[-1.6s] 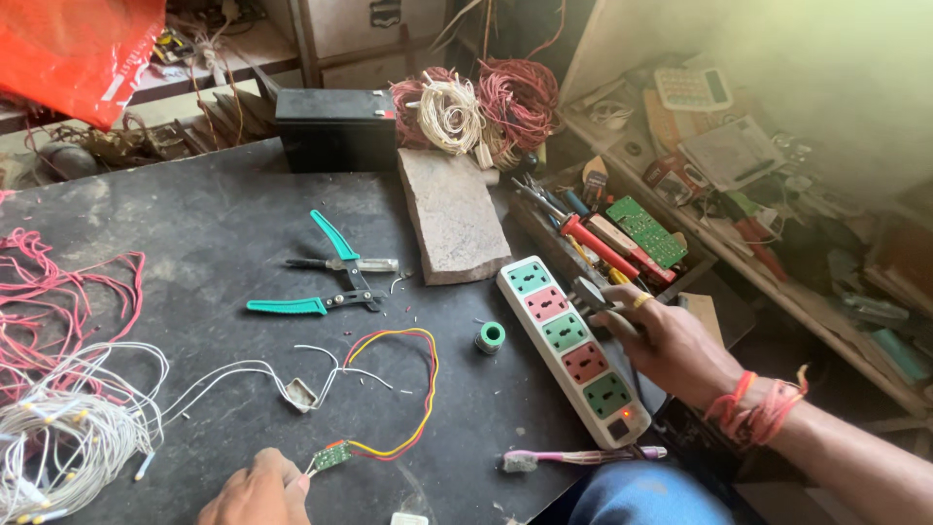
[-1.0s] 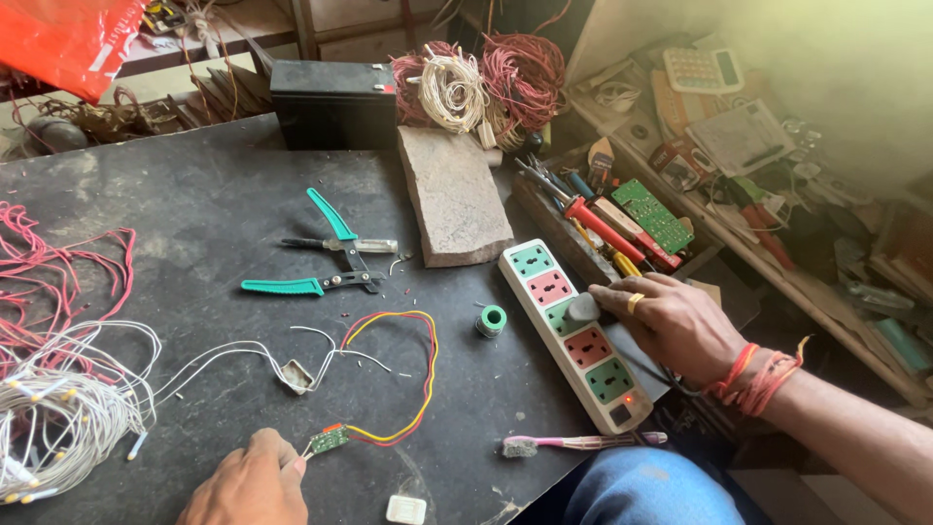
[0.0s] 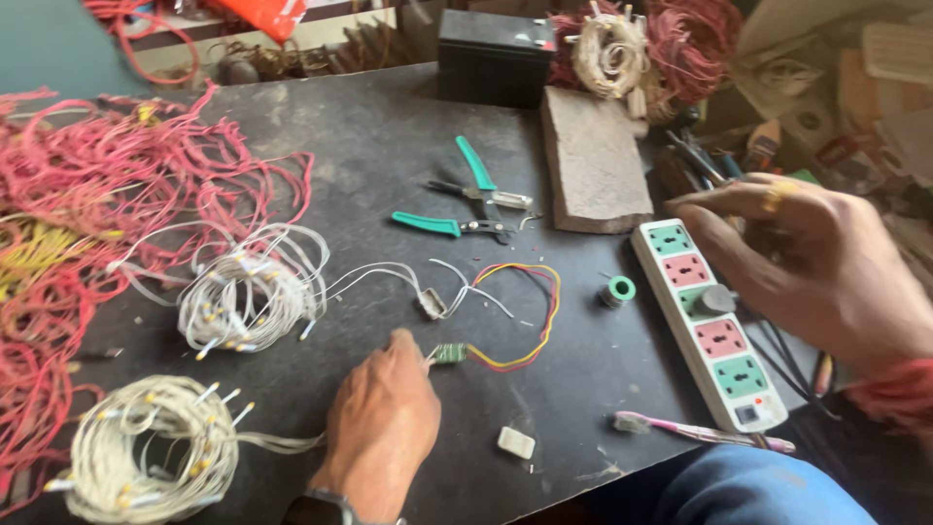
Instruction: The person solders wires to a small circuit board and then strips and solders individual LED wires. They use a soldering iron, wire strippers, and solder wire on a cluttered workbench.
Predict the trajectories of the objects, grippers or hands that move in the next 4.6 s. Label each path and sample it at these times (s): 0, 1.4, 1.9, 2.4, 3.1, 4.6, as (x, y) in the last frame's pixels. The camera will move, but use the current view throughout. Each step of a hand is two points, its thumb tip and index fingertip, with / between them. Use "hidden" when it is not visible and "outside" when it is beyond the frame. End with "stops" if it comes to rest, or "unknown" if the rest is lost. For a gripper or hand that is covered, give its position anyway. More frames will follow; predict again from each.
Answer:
left hand: (419, 360)/(408, 363) outside/(9, 92) unknown
right hand: (687, 244)/(676, 229) (476, 354)/(460, 329) (480, 353)/(464, 326) (477, 354)/(465, 329) (480, 355)/(459, 330) (751, 211)/(726, 217)

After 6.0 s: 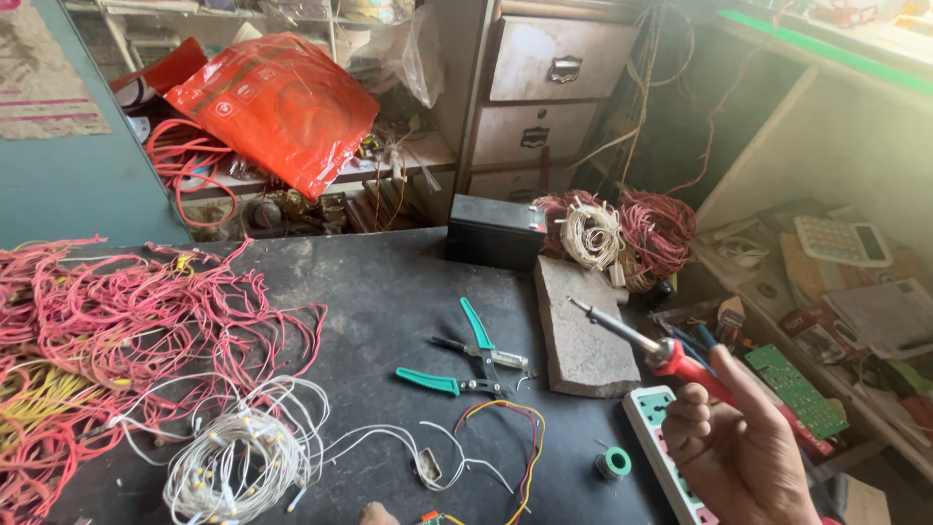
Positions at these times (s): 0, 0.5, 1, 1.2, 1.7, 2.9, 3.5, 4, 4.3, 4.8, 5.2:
small green circuit board with red and yellow wires: hidden outside outside outside (444, 506) (441, 504) (442, 505) (440, 505) (441, 507) (449, 507) (451, 508)
red-handled soldering iron: (678, 362) (655, 386) (653, 402) (653, 399) (592, 445) (564, 476) (561, 485) (558, 491) (557, 493) (575, 470) (567, 483)
right hand: (730, 358)/(696, 371) (668, 381)/(652, 377) (656, 397)/(646, 395) (665, 393)/(653, 391) (606, 431)/(601, 437) (571, 480)/(566, 467) (560, 488)/(555, 478) (558, 498)/(552, 488) (559, 499)/(553, 490) (583, 470)/(577, 457) (570, 481)/(569, 473)

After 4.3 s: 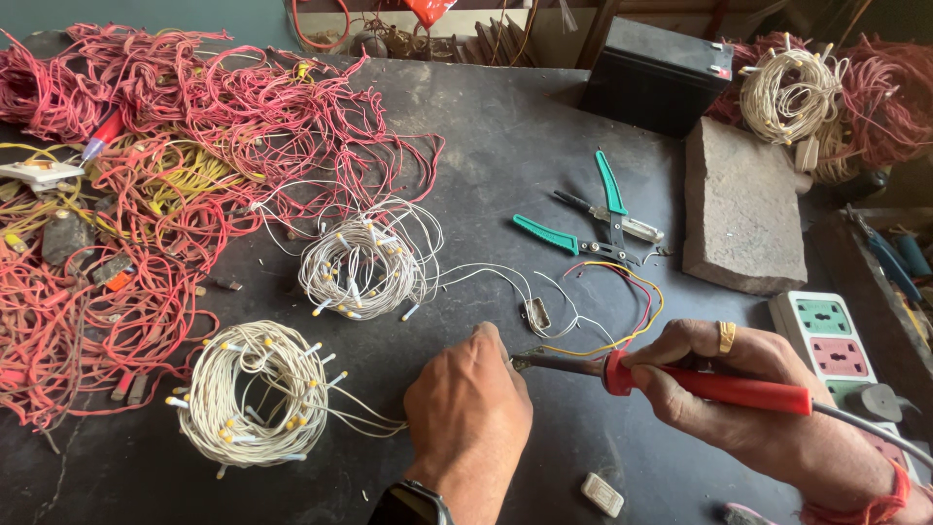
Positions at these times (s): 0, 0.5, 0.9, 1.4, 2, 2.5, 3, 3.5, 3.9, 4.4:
red-handled soldering iron: (644, 376) (668, 361) (655, 371) (651, 373) (647, 379) (644, 381) stops
right hand: (644, 382)/(637, 373) (678, 362)/(674, 350) (659, 370)/(658, 363) (652, 372)/(652, 362) (647, 384)/(647, 374) (644, 387)/(640, 377) (637, 387)/(634, 379) stops

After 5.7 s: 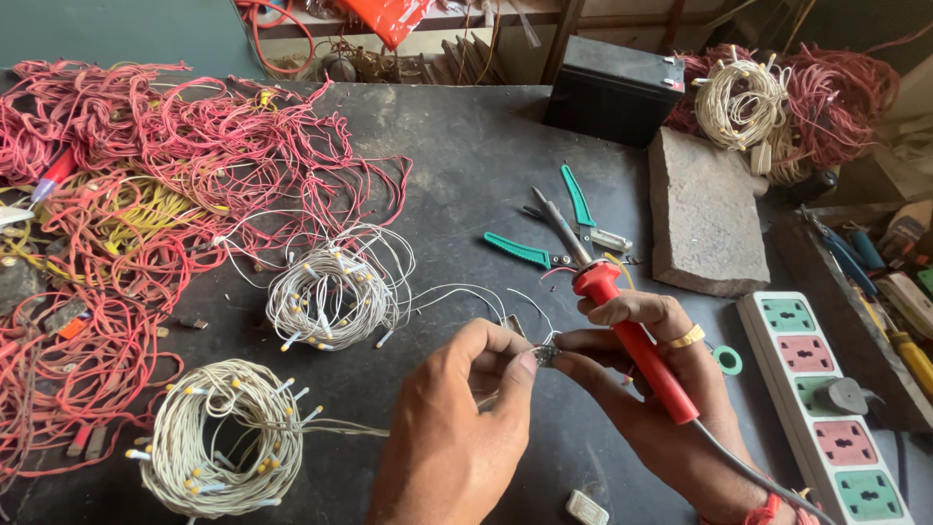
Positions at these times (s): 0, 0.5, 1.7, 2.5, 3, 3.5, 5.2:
small green circuit board with red and yellow wires: (544, 354) (523, 393) (519, 392) (487, 401) (495, 403) (504, 404) hidden
red-handled soldering iron: (606, 299) (572, 322) (656, 420) (918, 285) (870, 267) (843, 264) (853, 246)
left hand: (527, 356)/(518, 352) (496, 393)/(487, 391) (486, 390)/(479, 389) (474, 398)/(461, 383) unknown
right hand: (573, 368)/(600, 316) (561, 375)/(569, 340) (689, 425)/(679, 415) outside/(892, 281) (917, 285)/(846, 277) (883, 277)/(847, 278) (899, 290)/(858, 285)

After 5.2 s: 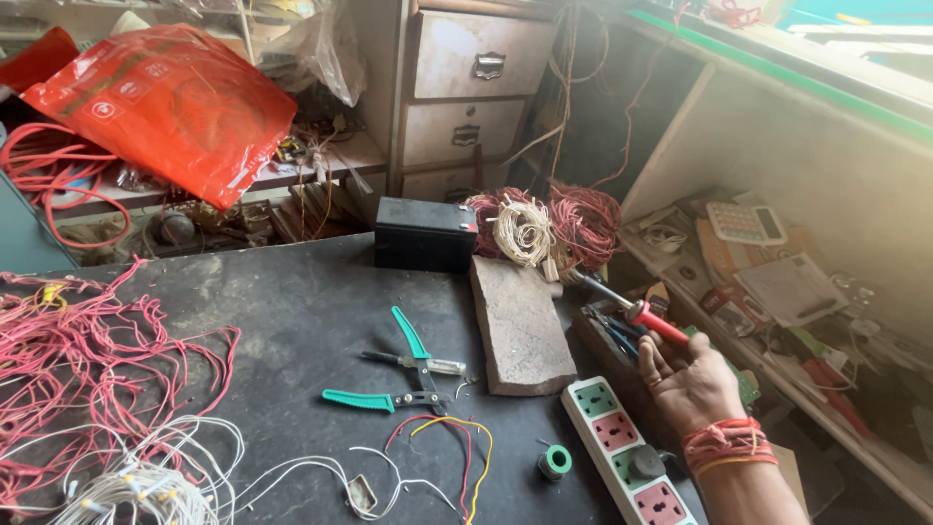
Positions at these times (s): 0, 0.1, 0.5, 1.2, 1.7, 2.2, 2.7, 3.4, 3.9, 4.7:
red-handled soldering iron: (647, 318) (626, 337) (617, 351) (611, 375) stops
thin white LED wire: (347, 483) (347, 483) (347, 483) (347, 483) (347, 483) (332, 475) (379, 478) (379, 479) (377, 494) (373, 465)
right hand: (698, 336)/(673, 338) (687, 339)/(661, 346) (675, 345)/(657, 352) (579, 368)/(570, 372) (441, 498)/(409, 464) (426, 482)/(402, 457) (448, 500)/(436, 475) (448, 458)/(417, 435) (437, 486)/(398, 447) (458, 418)/(433, 407)

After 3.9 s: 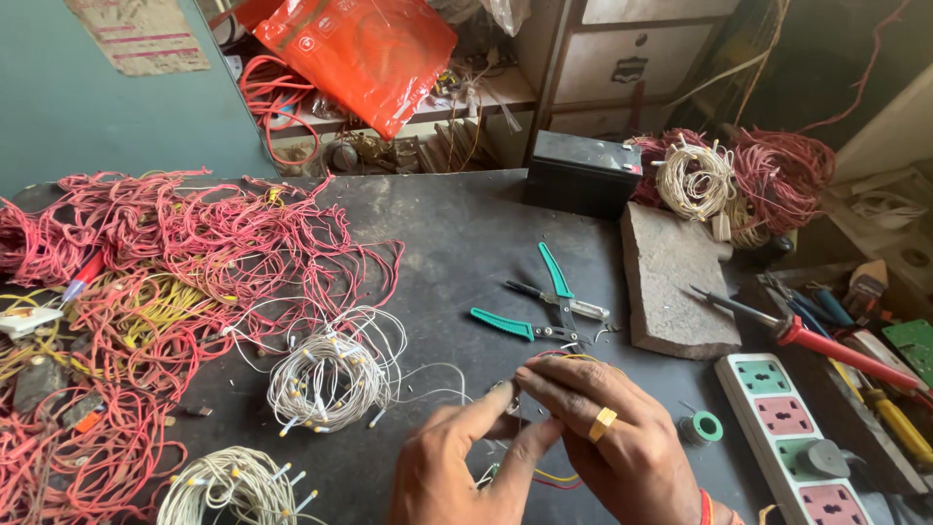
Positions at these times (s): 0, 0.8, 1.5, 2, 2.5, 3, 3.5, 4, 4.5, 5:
teal-handled wire stripper: (550, 316) (550, 316) (550, 316) (538, 311) (608, 409) (531, 492) (555, 432) (566, 423) (555, 427) (552, 425)
thin white LED wire: (507, 401) (504, 376) (496, 409) (500, 414) (435, 406) (443, 418) (448, 421) (440, 434) (452, 440) (460, 438)
left hand: (547, 434)/(510, 384) (514, 396)/(504, 387) (503, 385)/(510, 408) (513, 382)/(513, 398) (450, 357)/(454, 362) (449, 359)/(439, 357) (454, 362)/(454, 360) (461, 362)/(474, 371) (493, 365)/(498, 386) (503, 368)/(503, 385)
right hand: (553, 413)/(526, 368) (582, 358)/(557, 344) (567, 313)/(591, 292) (545, 295)/(567, 285) (606, 391)/(597, 364) (554, 461)/(542, 404) (572, 408)/(526, 390) (567, 434)/(538, 358) (552, 438)/(524, 359) (550, 433)/(525, 361)

